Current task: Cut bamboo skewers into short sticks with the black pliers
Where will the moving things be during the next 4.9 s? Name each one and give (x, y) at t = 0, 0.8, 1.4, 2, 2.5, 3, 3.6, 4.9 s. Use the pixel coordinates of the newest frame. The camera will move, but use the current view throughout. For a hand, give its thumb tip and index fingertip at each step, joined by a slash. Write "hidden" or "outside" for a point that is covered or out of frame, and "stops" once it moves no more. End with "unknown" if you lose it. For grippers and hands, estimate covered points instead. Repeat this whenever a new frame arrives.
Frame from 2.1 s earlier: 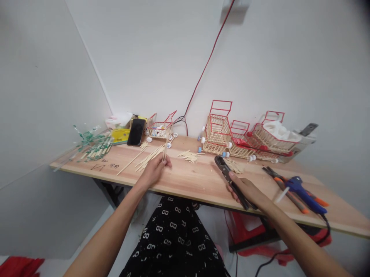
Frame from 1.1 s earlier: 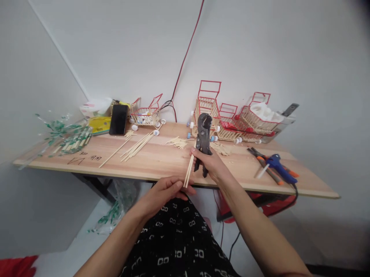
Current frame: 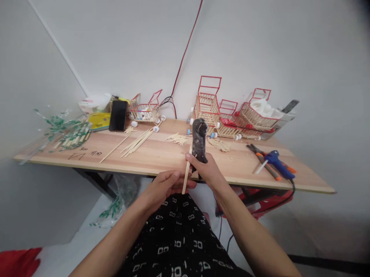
black pliers: (199, 143) (206, 150) (209, 167) (210, 168) (211, 168) (210, 168) (209, 161) (210, 145)
short bamboo stick: (186, 177) (183, 159) (188, 165) (189, 164) (189, 165) (190, 166) (192, 160) (186, 160)
bamboo skewer: (188, 166) (186, 154) (193, 159) (195, 159) (195, 161) (196, 162) (196, 157) (187, 158)
left hand: (182, 172)/(192, 175) (185, 170)/(186, 178) (184, 173)/(182, 188) (177, 177)/(179, 186) (172, 179)/(178, 185) (171, 181)/(178, 185) (178, 171)/(183, 173) (191, 159)/(192, 165)
right hand: (186, 154)/(190, 164) (200, 158)/(197, 169) (210, 171)/(212, 187) (212, 170)/(214, 187) (215, 171)/(211, 186) (211, 172)/(211, 186) (209, 162)/(218, 181) (204, 148)/(203, 156)

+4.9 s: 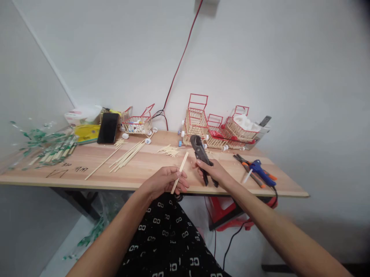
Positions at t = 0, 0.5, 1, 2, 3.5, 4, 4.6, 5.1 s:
black pliers: (202, 158) (178, 150) (185, 144) (189, 149) (195, 152) (200, 152) (197, 154) (193, 155)
short bamboo stick: (179, 173) (173, 164) (175, 169) (179, 173) (181, 180) (183, 183) (181, 184) (178, 180)
bamboo skewer: (181, 172) (174, 164) (176, 167) (181, 171) (182, 178) (184, 183) (183, 183) (180, 178)
left hand: (185, 173)/(185, 178) (178, 163)/(178, 170) (182, 170)/(180, 173) (187, 174)/(183, 174) (191, 176)/(187, 183) (192, 182)/(190, 189) (192, 182)/(189, 186) (189, 173)/(185, 182)
right hand: (197, 161)/(195, 169) (176, 154)/(178, 158) (175, 153)/(179, 161) (180, 157)/(183, 164) (185, 160)/(187, 166) (189, 164)/(191, 167) (187, 163)/(190, 167) (185, 167)/(186, 170)

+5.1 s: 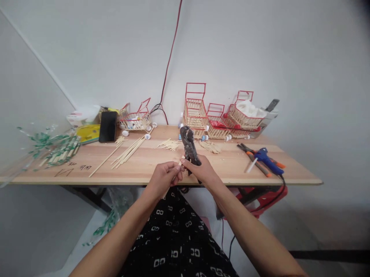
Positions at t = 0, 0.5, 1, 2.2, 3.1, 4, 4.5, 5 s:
black pliers: (190, 148) (195, 164) (194, 170) (194, 172) (196, 173) (199, 177) (199, 170) (208, 160)
short bamboo stick: (175, 173) (169, 181) (167, 185) (164, 189) (166, 189) (176, 190) (174, 186) (150, 156)
bamboo skewer: (177, 172) (171, 181) (168, 184) (166, 188) (168, 188) (177, 190) (177, 186) (183, 168)
left hand: (185, 166)/(183, 175) (182, 171)/(181, 179) (182, 173)/(181, 182) (181, 176)/(180, 184) (184, 177)/(183, 185) (187, 180)/(188, 187) (185, 179)/(184, 187) (157, 155)/(157, 157)
right hand: (182, 160)/(183, 163) (195, 176)/(192, 177) (195, 181)/(199, 186) (194, 182)/(199, 190) (196, 184)/(201, 190) (198, 186)/(207, 189) (198, 178)/(209, 182) (205, 166)/(217, 177)

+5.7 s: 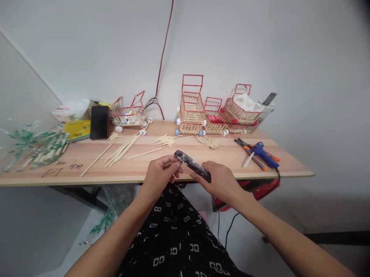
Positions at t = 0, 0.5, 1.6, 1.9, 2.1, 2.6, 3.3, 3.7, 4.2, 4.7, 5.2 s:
black pliers: (194, 166) (194, 171) (189, 174) (190, 175) (189, 177) (188, 176) (190, 181) (193, 173) (193, 179) stops
bamboo skewer: (169, 174) (170, 177) (166, 183) (164, 187) (163, 187) (163, 188) (175, 181) (177, 178) (177, 178) (177, 177) (173, 181)
left hand: (183, 163)/(182, 165) (183, 165)/(183, 171) (178, 172)/(182, 177) (178, 174)/(182, 178) (178, 174)/(182, 178) (176, 174)/(181, 178) (178, 179)/(182, 178) (180, 176)/(183, 181) (184, 176)/(185, 180) (181, 177)/(183, 179) (179, 177)/(183, 180)
right hand: (192, 174)/(203, 177) (195, 177)/(197, 189) (192, 182)/(200, 197) (191, 184)/(197, 197) (192, 184)/(198, 196) (190, 184)/(197, 194) (190, 189)/(197, 192) (197, 181)/(196, 195) (197, 185)/(196, 200) (196, 185)/(199, 202) (194, 187)/(197, 202)

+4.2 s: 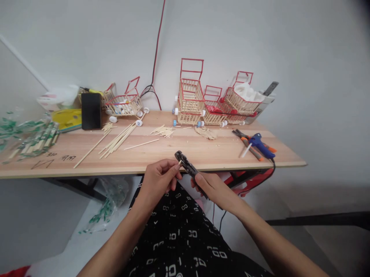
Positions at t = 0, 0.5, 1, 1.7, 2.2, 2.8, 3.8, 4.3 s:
black pliers: (191, 169) (188, 168) (188, 169) (199, 163) (194, 169) (195, 154) stops
short bamboo stick: (142, 145) (142, 145) (142, 145) (142, 145) (138, 143) (131, 130) (117, 132) (113, 130)
bamboo skewer: (175, 168) (174, 167) (171, 171) (141, 156) (140, 143) (128, 127) (105, 129) (101, 127)
left hand: (182, 165)/(183, 169) (179, 167)/(181, 169) (177, 167)/(181, 170) (161, 149)/(164, 152) (153, 140)/(154, 143) (137, 124)/(139, 122) (132, 129)/(136, 129) (130, 129)/(134, 130)
right hand: (195, 174)/(194, 189) (194, 175)/(197, 191) (192, 177)/(195, 191) (200, 162)/(199, 181) (196, 165)/(195, 184) (198, 149)/(191, 168) (197, 144)/(191, 165) (197, 144)/(191, 165)

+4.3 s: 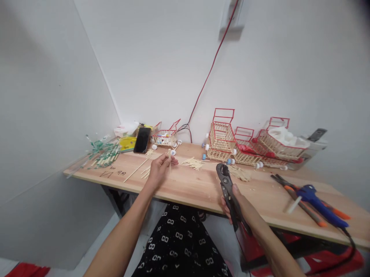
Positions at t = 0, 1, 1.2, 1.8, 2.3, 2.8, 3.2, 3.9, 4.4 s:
black pliers: (229, 192) (231, 193) (231, 193) (230, 193) (230, 192) (231, 192) (216, 192) (201, 191) (204, 197)
short bamboo stick: (169, 161) hidden hidden hidden (149, 158) (152, 164) (160, 170) (179, 182) (181, 186)
bamboo skewer: (171, 161) (188, 173) (185, 175) stops
bamboo skewer: (136, 170) (136, 170) (136, 170) (134, 163) (150, 152) (153, 157) (158, 164) (177, 175) (178, 179)
left hand: (173, 158)/(175, 159) (181, 166)/(184, 166) (161, 158)/(162, 161) (135, 162)/(136, 165) (157, 153)/(154, 153) (158, 163)/(159, 166) (164, 164)/(161, 164) (186, 176)/(183, 177) (183, 182)/(186, 179)
right hand: (231, 183)/(223, 205) (233, 185)/(223, 204) (234, 185)/(223, 205) (233, 185)/(224, 206) (234, 185)/(224, 207) (235, 185)/(224, 205) (208, 194)/(206, 205) (189, 201)/(192, 214) (192, 202)/(191, 214)

